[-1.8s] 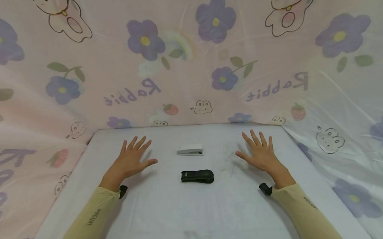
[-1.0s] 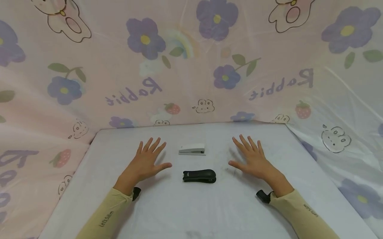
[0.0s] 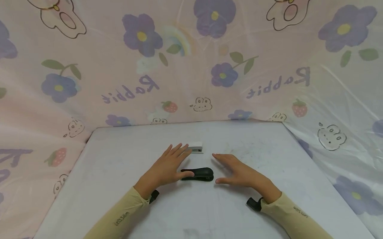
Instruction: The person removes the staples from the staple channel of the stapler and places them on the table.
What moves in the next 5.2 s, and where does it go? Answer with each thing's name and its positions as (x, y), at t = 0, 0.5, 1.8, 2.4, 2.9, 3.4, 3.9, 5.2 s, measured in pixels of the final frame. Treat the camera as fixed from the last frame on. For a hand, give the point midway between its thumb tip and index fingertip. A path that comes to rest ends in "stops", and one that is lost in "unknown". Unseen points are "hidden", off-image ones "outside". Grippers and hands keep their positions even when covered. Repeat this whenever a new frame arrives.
black stapler: (197, 175) (197, 175) (204, 173) (204, 174) (194, 174) (193, 176) stops
left hand: (194, 163) (205, 170) (209, 177) (210, 176) (198, 167) (183, 166) (172, 167) (183, 169)
right hand: (216, 169) (214, 175) (213, 179) stops

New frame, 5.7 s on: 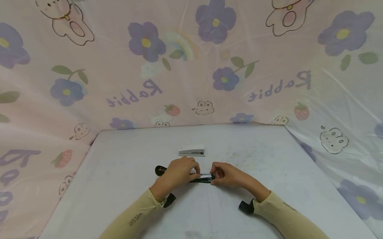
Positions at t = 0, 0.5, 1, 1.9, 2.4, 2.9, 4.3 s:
silver staple strip: (205, 176) (205, 176) (206, 176) (206, 176) (205, 174) (204, 174) (199, 191)
left hand: (200, 178) (202, 180) (203, 179) (205, 179) (207, 175) (204, 175) (197, 193)

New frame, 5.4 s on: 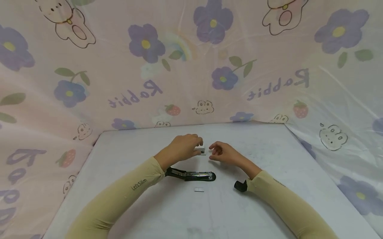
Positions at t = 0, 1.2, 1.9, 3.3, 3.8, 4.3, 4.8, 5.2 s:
white stapler: (199, 150) (204, 149) (193, 149) (188, 150) (188, 150) (188, 151) stops
left hand: (203, 151) (204, 149) (196, 140) (170, 141) (164, 148) (179, 144) (196, 149) (196, 150)

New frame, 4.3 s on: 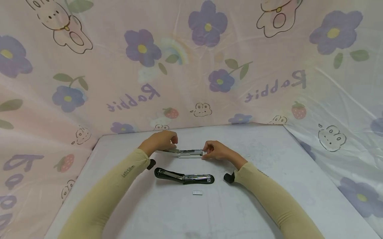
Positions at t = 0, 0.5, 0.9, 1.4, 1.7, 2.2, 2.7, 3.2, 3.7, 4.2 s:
white stapler: (187, 153) (189, 154) (189, 155) (191, 155) (191, 155) (190, 155) (189, 154) (189, 155) (188, 155) (197, 152)
silver staple strip: (197, 151) (197, 151) (197, 151) (199, 152) (199, 152) (198, 151) (199, 151) (199, 150) (197, 152) (196, 159)
left hand: (177, 147) (194, 152) (194, 153) (195, 152) (195, 152) (196, 151) (198, 150) (197, 149) (195, 152) (195, 158)

